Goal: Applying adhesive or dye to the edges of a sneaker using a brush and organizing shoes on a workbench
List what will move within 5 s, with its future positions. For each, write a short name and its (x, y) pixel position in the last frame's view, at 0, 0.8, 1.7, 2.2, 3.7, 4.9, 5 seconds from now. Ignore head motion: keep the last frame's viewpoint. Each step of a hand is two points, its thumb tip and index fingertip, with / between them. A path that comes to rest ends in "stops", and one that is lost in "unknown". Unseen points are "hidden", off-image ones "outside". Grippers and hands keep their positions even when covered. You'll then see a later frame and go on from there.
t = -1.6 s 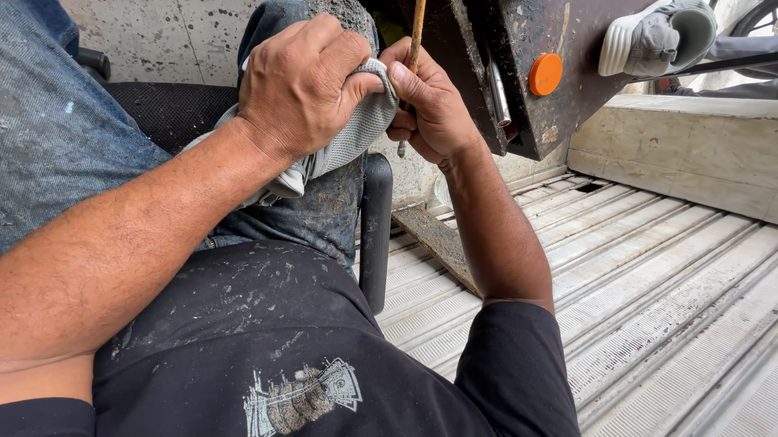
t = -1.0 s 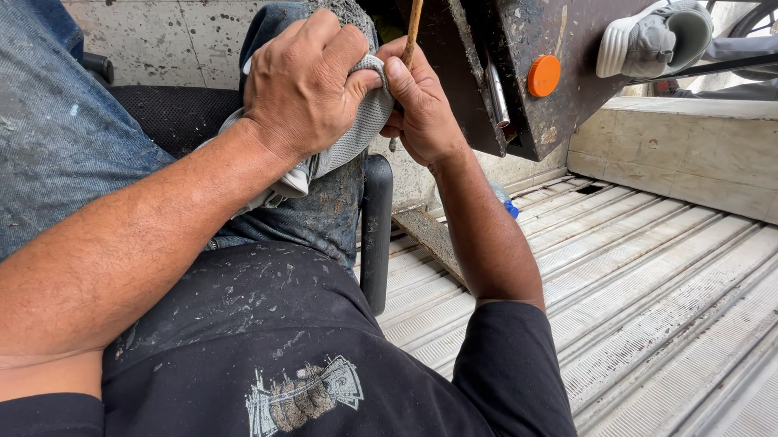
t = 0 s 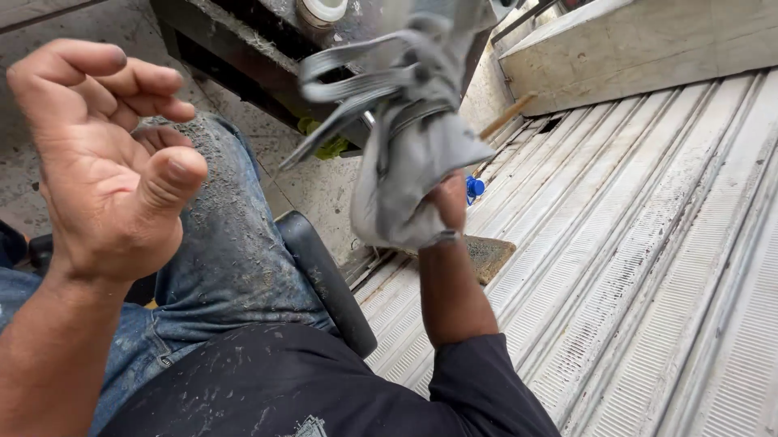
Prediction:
gray mesh sneaker: (413, 127) hidden outside stops
thin wooden brush: (498, 121) hidden outside (40, 243) (14, 236) (50, 226) (8, 133)
small jar with orange lid: (396, 75) (396, 75) outside (61, 205) (76, 205) (73, 197) (49, 147)
left hand: (187, 163)/(115, 70) outside outside (133, 234)/(54, 145) (121, 243)/(107, 187) (93, 242)/(87, 175) (101, 188)/(53, 139)

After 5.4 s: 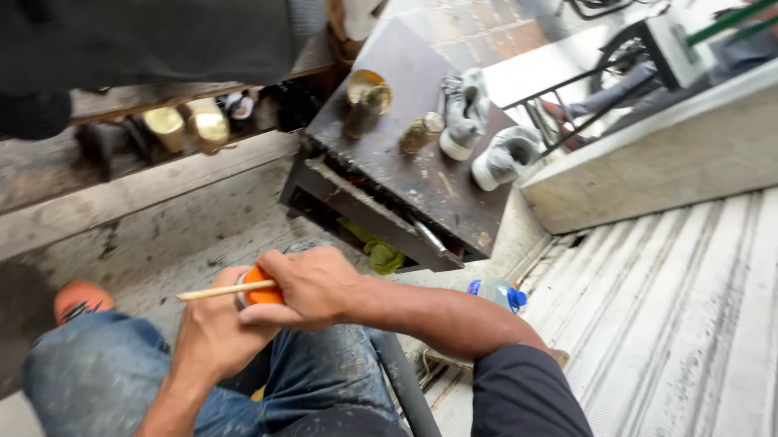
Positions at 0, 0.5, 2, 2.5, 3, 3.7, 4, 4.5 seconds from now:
thin wooden brush: (229, 289) (257, 277) (327, 241) (329, 259) (361, 262) (438, 200) (435, 216) (435, 216)
dark wooden tool drawer: (377, 218) (377, 218) (377, 218) (377, 218) (377, 218) (377, 218) (372, 224) (356, 247)
right hand: (243, 318)/(270, 277) (263, 309)/(284, 269) (336, 258)/(351, 251) (334, 271)/(344, 266) (329, 267)/(338, 267) (436, 216)/(449, 205) (369, 239)/(382, 210) (359, 260)/(372, 241)

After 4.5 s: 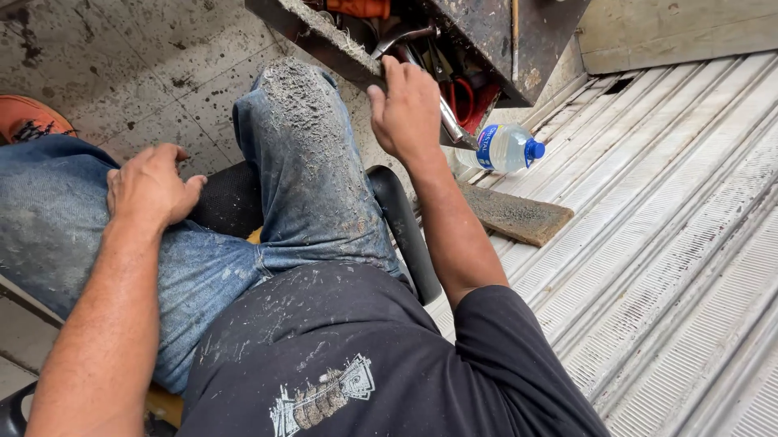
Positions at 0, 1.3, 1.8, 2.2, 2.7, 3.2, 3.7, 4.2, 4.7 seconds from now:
left hand: (202, 182)/(180, 157) (210, 174)/(196, 153) (213, 200)/(199, 182) (230, 245)/(221, 235) (179, 213)/(163, 203) (154, 197)/(139, 188) (102, 207)/(92, 193) outside (19, 106)/outside
right hand: (372, 87)/(389, 59) (264, 168)/(254, 122) (220, 97)/(208, 44) (243, 95)/(256, 53) (294, 184)/(317, 111) (244, 134)/(234, 58) (203, 84)/(196, 30) (228, 152)/(217, 101) (222, 142)/(222, 108)

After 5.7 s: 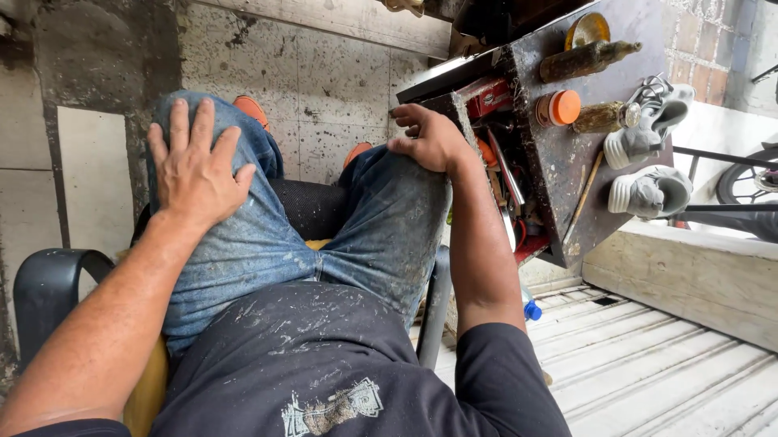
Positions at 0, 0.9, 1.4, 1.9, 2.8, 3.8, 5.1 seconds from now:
white leather sneaker: outside outside outside outside outside (309, 76) (351, 102)
left hand: (247, 169)/(233, 128) (248, 162)/(233, 128) (335, 8)/outside outside outside (252, 109)/(258, 93) (301, 201)/(272, 158)
right hand: (385, 146)/(394, 113) (373, 211)/(399, 166) (379, 174)/(403, 141) (384, 172)/(402, 154) (469, 106)/(496, 74) (404, 61)/(437, 12) (344, 158)/(350, 103)

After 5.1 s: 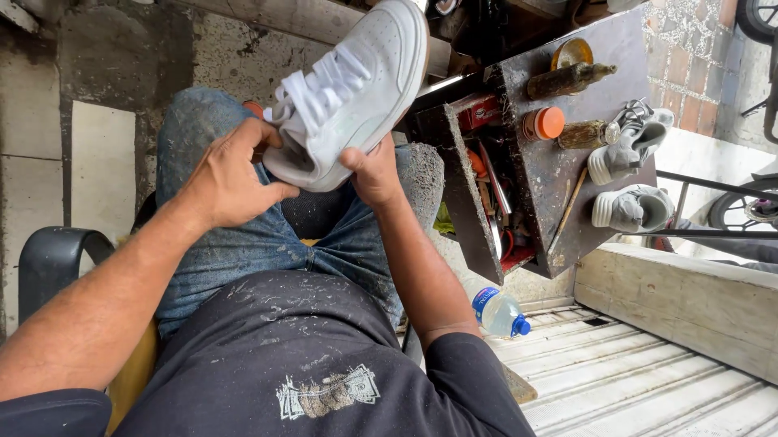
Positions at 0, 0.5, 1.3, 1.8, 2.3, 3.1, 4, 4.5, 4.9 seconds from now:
white leather sneaker: (346, 97) (314, 149) hidden hidden hidden outside hidden hidden hidden
left hand: (296, 191)/(271, 149) (307, 232)/(309, 173) unknown
right hand: (338, 152)/(348, 105) (359, 173)/(324, 137) (379, 235)/(384, 216) (372, 240)/(375, 215) (478, 165)/(490, 157) outside outside outside outside

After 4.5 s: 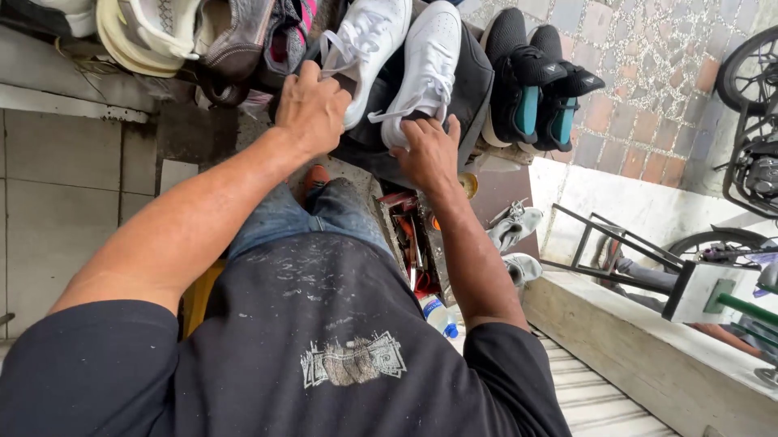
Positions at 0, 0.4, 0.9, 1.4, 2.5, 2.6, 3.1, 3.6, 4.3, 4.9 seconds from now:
white leather sneaker: (425, 73) (419, 86) (413, 90) (411, 93) (411, 101) (411, 101) (410, 102) (415, 101) (413, 99) (416, 83)
left hand: (327, 107)/(329, 113) (410, 108)/(399, 84) (407, 83)/(403, 81) (400, 77)/(401, 59) (384, 107)/(392, 111) (388, 106)/(390, 107) (392, 98)/(392, 108) (391, 91)/(396, 95) (387, 96)/(399, 95) (286, 98)/(293, 79)
right hand: (393, 153)/(404, 135) (425, 102)/(441, 94) (436, 105)/(454, 89) (433, 115)/(446, 93) (443, 142)/(430, 125) (434, 134)/(430, 130) (436, 132)/(442, 105) (422, 141)/(435, 122) (445, 126)/(458, 120) (423, 103)/(434, 96)

